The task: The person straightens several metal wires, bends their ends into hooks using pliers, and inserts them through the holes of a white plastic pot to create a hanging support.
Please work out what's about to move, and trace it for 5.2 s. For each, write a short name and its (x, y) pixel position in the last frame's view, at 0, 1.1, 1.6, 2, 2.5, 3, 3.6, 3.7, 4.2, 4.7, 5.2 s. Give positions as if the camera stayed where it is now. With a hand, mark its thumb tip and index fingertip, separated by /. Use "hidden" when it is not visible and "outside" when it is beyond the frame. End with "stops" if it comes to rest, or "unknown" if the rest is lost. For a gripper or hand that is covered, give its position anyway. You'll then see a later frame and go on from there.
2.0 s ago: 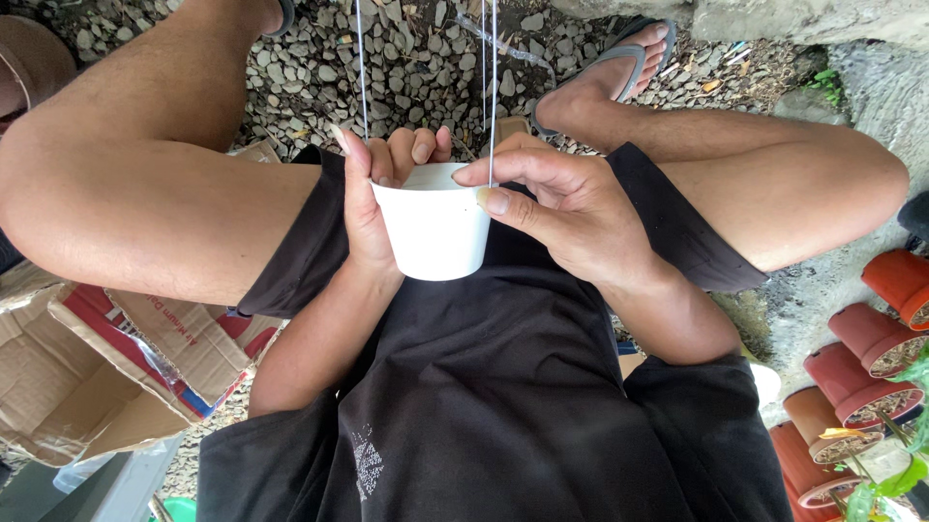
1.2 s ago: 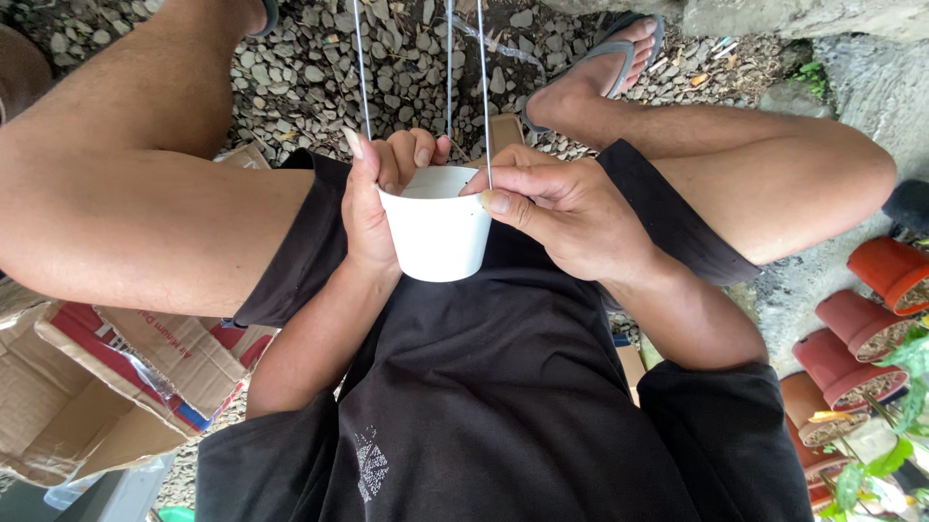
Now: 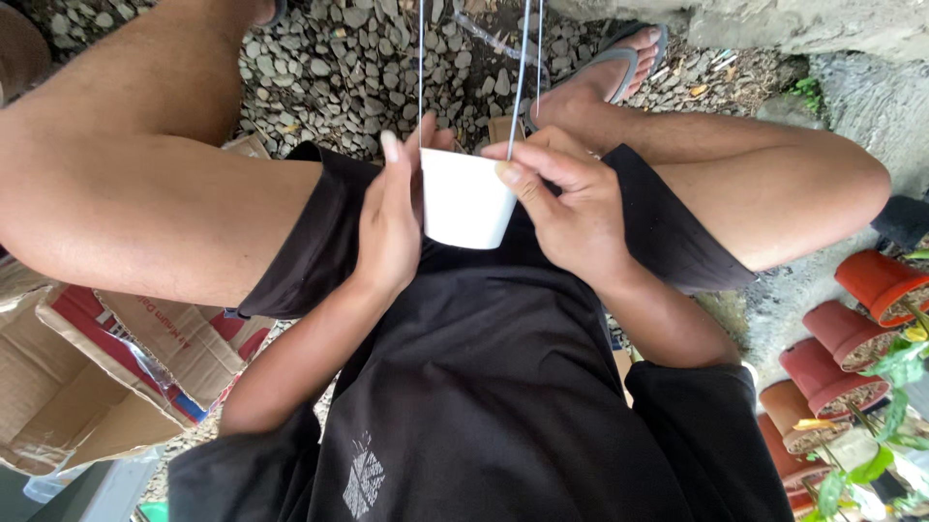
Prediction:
white plastic pot: (467, 199) (455, 190) (456, 182) (461, 183) (460, 181) (461, 190) (467, 195) (467, 192) (477, 190) (478, 200) (487, 198)
thin metal wire: (520, 80) outside (547, 78) (541, 75) (536, 70) (526, 95) (533, 97) (542, 92) (551, 92) (550, 98) (576, 93)
thin metal wire: (421, 73) outside (379, 64) (383, 70) (383, 67) (396, 82) (405, 79) (404, 75) (414, 73) (423, 81) (435, 80)
thin metal wire: (540, 65) outside (486, 66) (492, 69) (490, 64) (489, 79) (496, 80) (498, 75) (502, 74) (498, 81) (507, 79)
left hand: (390, 145)/(434, 130) (418, 136)/(455, 130) (358, 128)/(495, 130) (361, 134)/(490, 124) (363, 135)/(488, 127) (375, 142)/(492, 141) (387, 145)/(508, 154) (386, 139)/(509, 151) (394, 139)/(503, 143) (405, 151)/(500, 153) (417, 152)/(503, 150)
right hand: (503, 170)/(492, 152) (574, 61)/(548, 56) (538, 126)/(525, 102) (529, 138)/(523, 103) (522, 145)/(512, 117) (518, 165)/(504, 149) (526, 161)/(509, 161) (534, 164)/(512, 153) (540, 176)/(517, 150) (540, 187)/(517, 168) (544, 176)/(534, 156)

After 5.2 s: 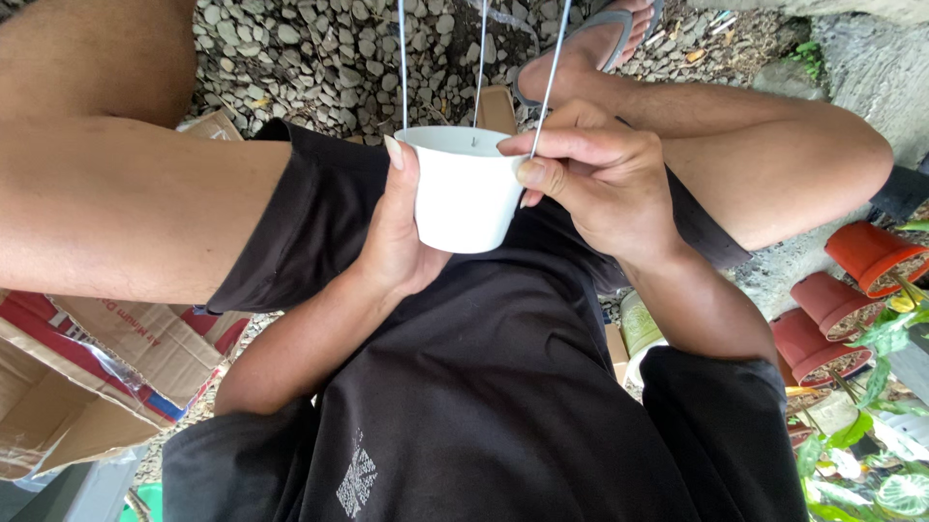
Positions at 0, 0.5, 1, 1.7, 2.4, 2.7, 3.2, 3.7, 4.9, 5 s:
white plastic pot: (463, 190) (466, 187) (486, 188) (514, 118) (517, 142) (514, 139) (514, 102) (445, 53) outside outside
thin metal wire: (552, 81) (555, 70) (685, 15) outside outside outside outside outside hidden hidden
thin metal wire: (404, 65) (404, 55) (405, 8) outside outside outside outside outside hidden hidden
thin metal wire: (480, 64) (489, 51) outside outside outside outside outside outside hidden hidden
left hand: (387, 145)/(479, 138) (389, 146)/(482, 137) (407, 227)/(490, 103) (500, 250)/outside (490, 295)/(505, 10) (526, 278)/(511, 4) (519, 241)/(526, 7) (469, 196)/outside unknown
right hand: (520, 169)/(510, 148) (527, 167)/(524, 152) (644, 155)/(596, 102) outside outside outside outside outside outside outside

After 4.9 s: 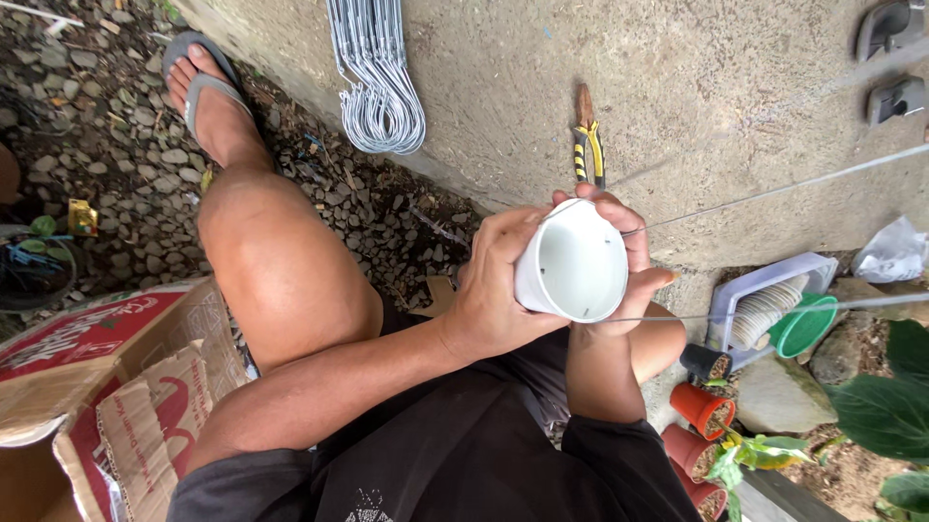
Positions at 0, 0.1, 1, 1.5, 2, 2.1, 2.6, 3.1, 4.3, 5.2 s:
white plastic pot: (572, 261) (573, 265) (568, 286) (573, 319) (574, 320) (574, 321) (570, 286) (568, 309) (536, 301) (527, 314)
thin metal wire: (762, 313) (759, 324) (765, 345) (767, 393) (767, 382) (767, 385) (779, 260) (763, 230) (567, 192) (602, 228)
thin metal wire: (740, 119) (735, 164) (741, 188) (765, 242) (763, 235) (764, 222) (687, 124) (650, 155) (583, 164) (579, 178)
thin metal wire: (777, 188) (772, 195) (778, 216) (783, 265) (781, 255) (781, 258) (788, 198) (810, 252) (707, 228) (728, 254)
yellow and black pliers: (586, 133) (586, 133) (586, 133) (586, 133) (586, 133) (586, 133) (586, 133) (586, 133) (599, 168) (602, 251)
left hand: (584, 307)/(538, 220) (589, 307)/(541, 224) (582, 334)/(535, 234) (589, 364)/(558, 263) (591, 369)/(565, 264) (585, 368)/(566, 264) (584, 345)/(553, 236) (564, 378)/(557, 255) (530, 361)/(528, 257) (518, 378)/(522, 267)
right hand: (669, 280)/(603, 212) (673, 276)/(602, 218) (860, 240)/(705, 192) (664, 295)/(633, 271) (657, 290)/(633, 271) (656, 283)/(628, 263) (672, 212)/(631, 169) (596, 154)/(605, 145) (590, 211)/(588, 195) (674, 274)/(663, 244)

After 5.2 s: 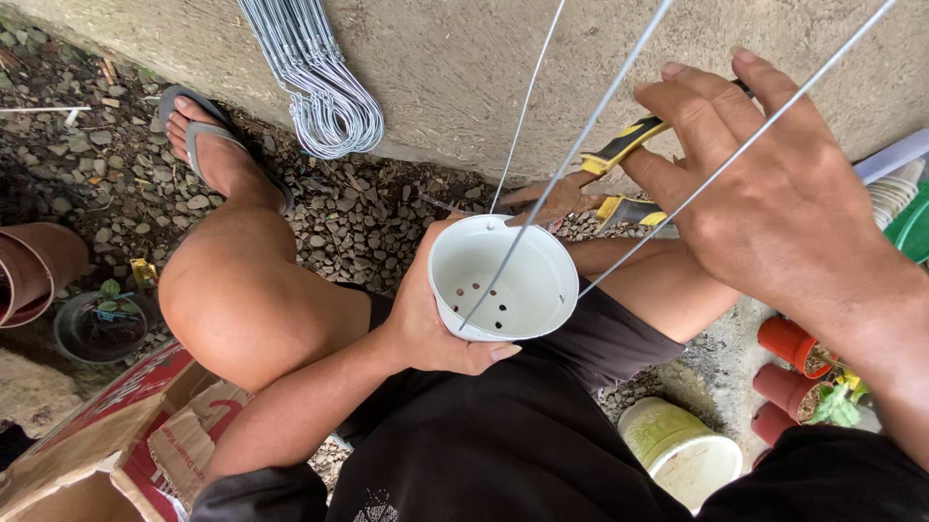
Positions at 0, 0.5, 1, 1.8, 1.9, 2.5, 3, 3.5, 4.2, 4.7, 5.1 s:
white plastic pot: (502, 278) (501, 280) (500, 283) (500, 285) (502, 287) (495, 289) stops
thin metal wire: (569, 160) (566, 160) (583, 164) (561, 165) (566, 167) (550, 173) (558, 177) (562, 178) (541, 178) (541, 184) (547, 183)
thin metal wire: (525, 106) (521, 107) (528, 110) (531, 115) (535, 117) (523, 124) (515, 125) (510, 121) (502, 124) stops
thin metal wire: (737, 151) (737, 151) (753, 163) (736, 165) (742, 166) (723, 173) (727, 177) (722, 178) (685, 177) (669, 182) (675, 181)
yellow and black pliers: (598, 186) (578, 201) (580, 207) (580, 212) (581, 213) (575, 220) (570, 220) (563, 221) (557, 222) (548, 225) (548, 223)
left hand: (504, 351)/(487, 227) (505, 353)/(485, 226) (501, 354)/(486, 228) (499, 355)/(495, 234) (499, 353)/(495, 235) (493, 357)/(484, 238) (491, 358)/(481, 241) (494, 354)/(475, 241) (498, 353)/(469, 258) stops
right hand: (669, 195)/(647, 159) (644, 212)/(628, 171) (642, 208)/(620, 175) (635, 208)/(620, 182) (639, 211)/(625, 183) (632, 224)/(623, 199) (613, 240)/(617, 199) (592, 264)/(608, 210) (582, 267)/(593, 214) (571, 271)/(580, 224) (568, 273)/(581, 222)

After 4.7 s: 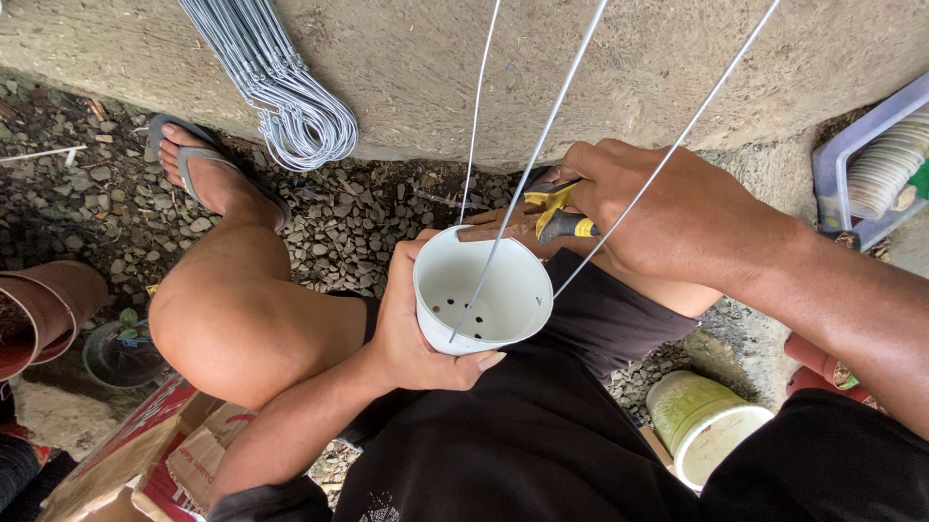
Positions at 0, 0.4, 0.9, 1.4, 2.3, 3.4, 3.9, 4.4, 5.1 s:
white plastic pot: (482, 290) (483, 287) (481, 286) (463, 261) (480, 277) (492, 294) stops
thin metal wire: (530, 167) (535, 165) (544, 160) (447, 127) (517, 147) (619, 176) (601, 174) (631, 175) (611, 174)
thin metal wire: (476, 112) (478, 109) (482, 105) (455, 85) (509, 98) (550, 122) (538, 121) (553, 121) (549, 122)
thin metal wire: (671, 151) (677, 148) (689, 149) (634, 117) (727, 141) (741, 204) (743, 192) (745, 207) (745, 203)
yellow and black pliers: (543, 210) (543, 209) (544, 208) (567, 171) (570, 195) (557, 211) stops
left hand: (493, 350)/(455, 256) (492, 350)/(454, 257) (491, 348)/(452, 254) (474, 331)/(438, 221) (479, 351)/(458, 234) (493, 364)/(472, 249) (489, 364)/(468, 248) (491, 366)/(472, 249) (491, 368)/(469, 264)
right hand: (571, 258)/(578, 206) (568, 261)/(578, 204) (568, 256)/(581, 202) (562, 212)/(546, 191) (628, 217)/(593, 192) (578, 265)/(591, 207) (587, 260)/(589, 200) (586, 254)/(597, 205) (594, 261)/(606, 206)

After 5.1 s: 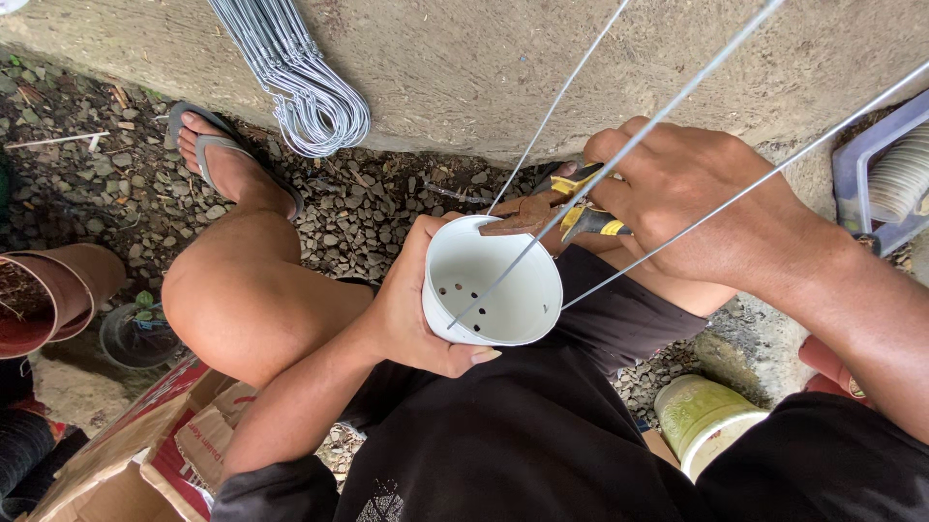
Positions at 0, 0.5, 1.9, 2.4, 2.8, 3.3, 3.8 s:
thin metal wire: (615, 161) (604, 159) (625, 160) (594, 162) (564, 163) (623, 158) (629, 160)
thin metal wire: (555, 107) (562, 105) (555, 103) (535, 108) (525, 109) (564, 107) (563, 107)
thin metal wire: (750, 191) (754, 193) (751, 191) (746, 178) (725, 157) (744, 186) (742, 188)
right hand: (596, 249)/(610, 194) (585, 244)/(603, 186) (593, 245)/(585, 188) (587, 252)/(577, 191) (583, 250)/(572, 203) (593, 242)/(587, 186) (599, 206)/(609, 183)

